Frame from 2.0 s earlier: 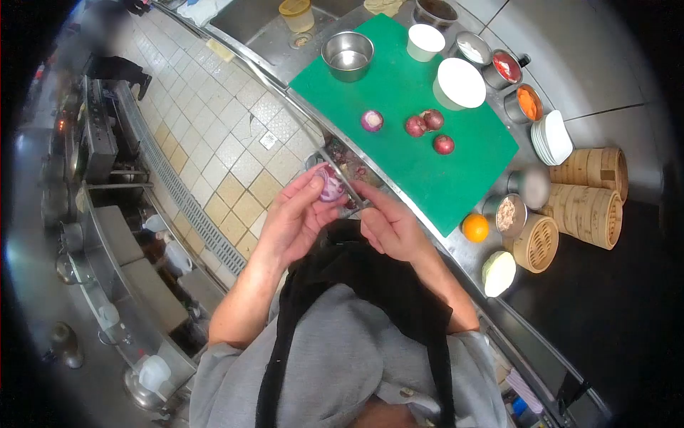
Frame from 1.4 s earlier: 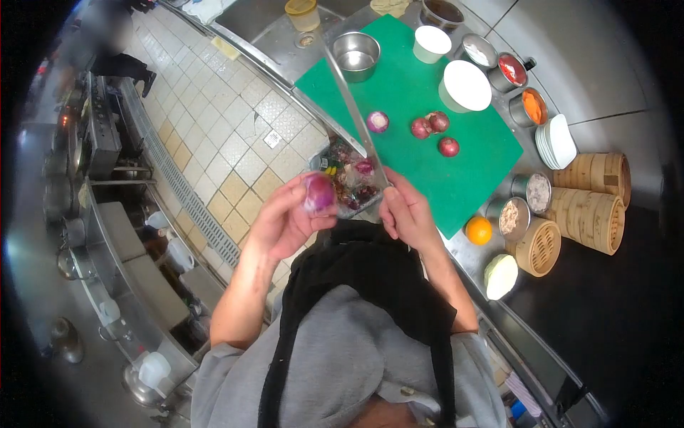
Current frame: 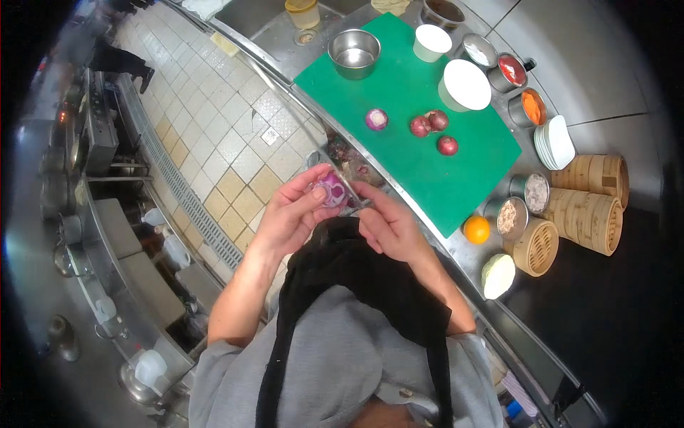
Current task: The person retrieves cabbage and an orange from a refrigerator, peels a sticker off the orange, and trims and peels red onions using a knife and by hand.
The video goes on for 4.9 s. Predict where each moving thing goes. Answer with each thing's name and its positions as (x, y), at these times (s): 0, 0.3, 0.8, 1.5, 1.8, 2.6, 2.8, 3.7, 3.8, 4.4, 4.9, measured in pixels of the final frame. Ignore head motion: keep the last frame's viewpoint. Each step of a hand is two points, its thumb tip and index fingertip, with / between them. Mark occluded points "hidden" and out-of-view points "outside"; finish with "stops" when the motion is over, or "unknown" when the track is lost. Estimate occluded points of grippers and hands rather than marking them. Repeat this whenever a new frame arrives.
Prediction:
long kitchen knife: (323, 153) (345, 120) (332, 146) (320, 131) (325, 133) (282, 164) (284, 161) (324, 143) (303, 149) (324, 143) (306, 145)
small red onion: (331, 192) (326, 190) (326, 181) (316, 166) (317, 168) (325, 174) (326, 176) (320, 180) (317, 179) (327, 183) (318, 176)
left hand: (320, 189)/(331, 167) (317, 201)/(321, 167) (334, 195)/(323, 165) (296, 166)/(309, 150) (296, 168)/(314, 154) (317, 182)/(325, 164) (319, 188)/(319, 165) (306, 177)/(316, 159) (308, 179)/(314, 156) (318, 193)/(319, 164) (323, 185)/(318, 160)
right hand: (362, 213)/(354, 181) (383, 194)/(371, 168) (369, 208)/(366, 175) (369, 205)/(359, 172) (369, 200)/(367, 165) (347, 226)/(349, 171) (348, 225)/(349, 172) (361, 207)/(364, 165) (356, 216)/(362, 170) (361, 210)/(353, 173) (358, 216)/(361, 170)

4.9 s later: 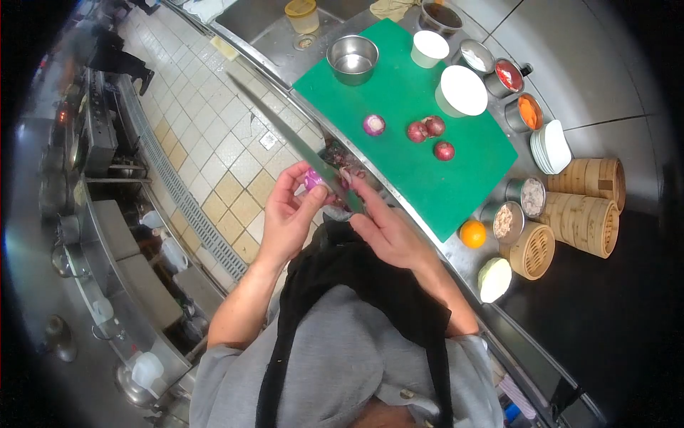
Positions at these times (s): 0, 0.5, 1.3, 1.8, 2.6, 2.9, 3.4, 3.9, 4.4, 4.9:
long kitchen knife: (305, 150) (320, 151) (322, 134) (320, 141) (412, 142) (471, 166) (486, 160) (337, 134) (267, 151) (277, 149)
small red onion: (316, 181) (330, 198) (305, 186) (303, 192) (393, 158) (407, 152) stops
small red onion: (444, 151) (444, 151) (444, 151) (444, 151) (444, 151) (444, 151) (450, 159) (363, 149) (305, 157) (311, 165)
left hand: (321, 189)/(316, 165) (335, 213)/(325, 181) (279, 183)/(303, 161) (294, 205)/(298, 164) (397, 167)/(394, 148) (413, 163)/(420, 143) (452, 165)/(456, 158) (345, 146)/(366, 141) (296, 170)/(300, 142) (302, 174)/(307, 152)
right hand: (355, 220)/(358, 175) (352, 215)/(352, 175) (370, 210)/(359, 173) (363, 206)/(355, 171) (426, 224)/(421, 192) (464, 238)/(464, 212) (478, 232)/(479, 207) (388, 209)/(391, 165) (337, 214)/(333, 164) (337, 216)/(338, 170)

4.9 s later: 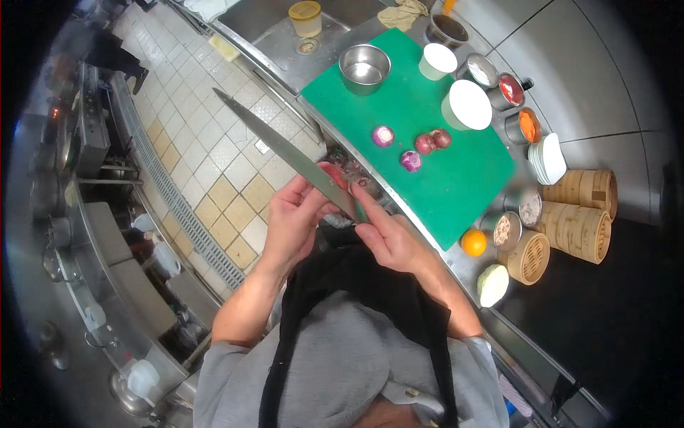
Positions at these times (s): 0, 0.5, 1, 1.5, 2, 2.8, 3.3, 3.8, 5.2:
long kitchen knife: (297, 160) (301, 152) (324, 141) (318, 154) (334, 142) (316, 164) (317, 161) (316, 162) (350, 142)
small red onion: (332, 179) (331, 199) (335, 196) (329, 195) (316, 196) (329, 187) (328, 181) (320, 175) (334, 200)
left hand: (326, 188)/(328, 165) (341, 210)/(333, 180) (333, 206)/(328, 173) (311, 189)/(330, 171) (300, 194)/(315, 173) (318, 182)/(326, 169) (327, 186)/(331, 168) (318, 176)/(324, 163) (324, 199)/(326, 182)
right hand: (359, 231)/(359, 185) (355, 230)/(354, 183) (364, 212)/(351, 185) (366, 214)/(344, 196) (375, 204)/(358, 187) (362, 229)/(363, 191) (367, 227)/(362, 192) (367, 226)/(359, 195) (379, 202)/(363, 189)

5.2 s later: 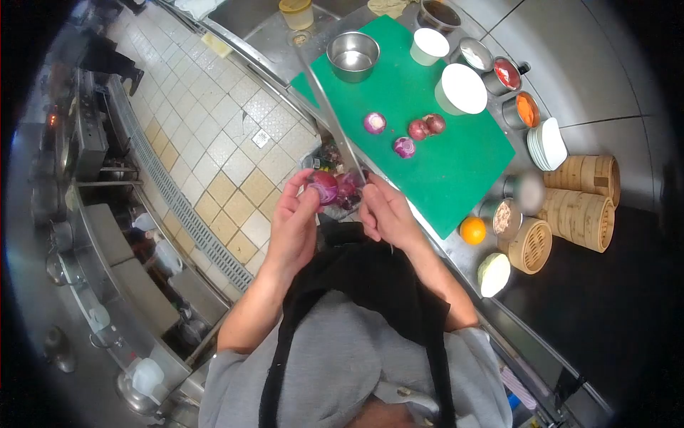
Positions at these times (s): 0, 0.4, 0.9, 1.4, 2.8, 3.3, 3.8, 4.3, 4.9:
long kitchen knife: (336, 128) (318, 150) (318, 144) (300, 150) (274, 159) (321, 130) (272, 172) (281, 158) (323, 118)
small red onion: (322, 188) (304, 176) (304, 175) (311, 177) (310, 196) (313, 207) (310, 182) (315, 193) (320, 202)
left hand: (310, 187)/(313, 170) (285, 176)/(302, 167) (284, 177)/(299, 165) (301, 173)/(315, 161) (290, 183)/(312, 182) (298, 200)/(315, 176) (296, 178)/(310, 167) (303, 187)/(315, 168) (308, 197)/(318, 181)
right hand: (367, 188)/(352, 176) (357, 198)/(353, 165) (363, 195)/(349, 166) (345, 205)/(340, 160) (343, 234)/(336, 184) (363, 207)/(351, 177) (343, 234)/(342, 180) (344, 226)/(339, 182) (365, 200)/(353, 173)

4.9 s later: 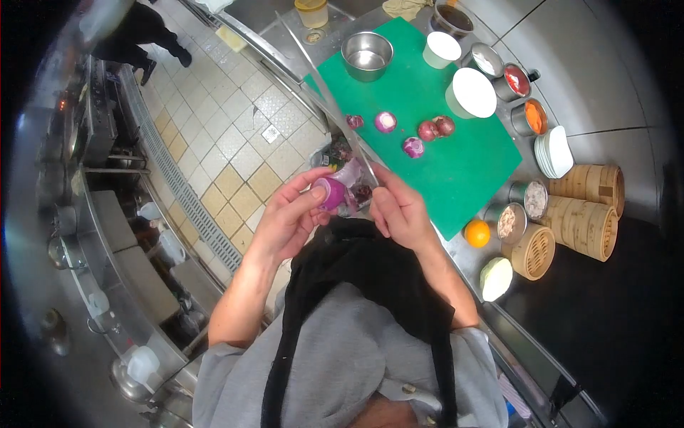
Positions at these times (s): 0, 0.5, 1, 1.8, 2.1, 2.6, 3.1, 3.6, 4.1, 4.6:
long kitchen knife: (337, 112) (343, 127) (327, 137) (282, 154) (323, 149) (334, 122) (337, 123) (487, 156) (505, 175) (500, 176)
small red onion: (329, 194) (316, 184) (320, 168) (331, 172) (332, 180) (303, 160) (303, 162) (367, 152) (429, 161) (429, 161)
left hand: (318, 188)/(328, 173) (326, 193)/(316, 162) (330, 180)/(314, 155) (325, 188)/(323, 169) (329, 191)/(325, 177) (287, 168)/(303, 151) (288, 170)/(304, 146) (380, 159)/(375, 147) (415, 169)/(410, 154) (370, 152)/(370, 140)
right hand: (374, 194)/(363, 167) (380, 191)/(374, 168) (372, 206)/(372, 166) (352, 218)/(353, 168) (357, 207)/(355, 169) (376, 189)/(363, 170) (378, 190)/(367, 167) (487, 205)/(470, 183) (503, 219)/(487, 199) (499, 220)/(484, 201)

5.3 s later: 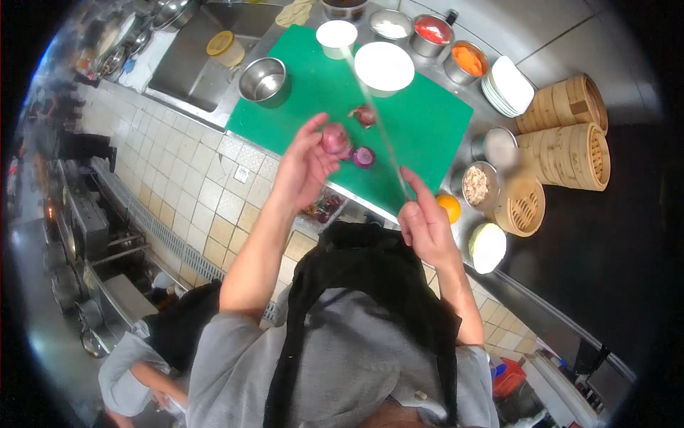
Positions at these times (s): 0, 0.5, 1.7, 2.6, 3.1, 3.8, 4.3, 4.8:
long kitchen knife: (383, 134) (224, 190) (226, 168) (242, 166) (250, 180) (237, 192) (248, 193) (238, 179)
small red onion: (335, 139) (273, 181) (264, 227) (251, 229) (247, 206) (247, 204) (249, 203) (260, 209)
left hand: (318, 134)/(329, 120) (261, 198)/(262, 163) (271, 243)/(242, 213) (226, 235)/(243, 211) (237, 211)/(246, 189) (248, 206)/(242, 186) (250, 207)/(244, 188) (272, 220)/(249, 193)
right hand: (404, 207)/(406, 172) (304, 235)/(291, 181) (277, 237)/(270, 209) (290, 217)/(277, 203) (293, 226)/(293, 189) (297, 244)/(295, 192) (300, 243)/(297, 201) (293, 235)/(286, 202)

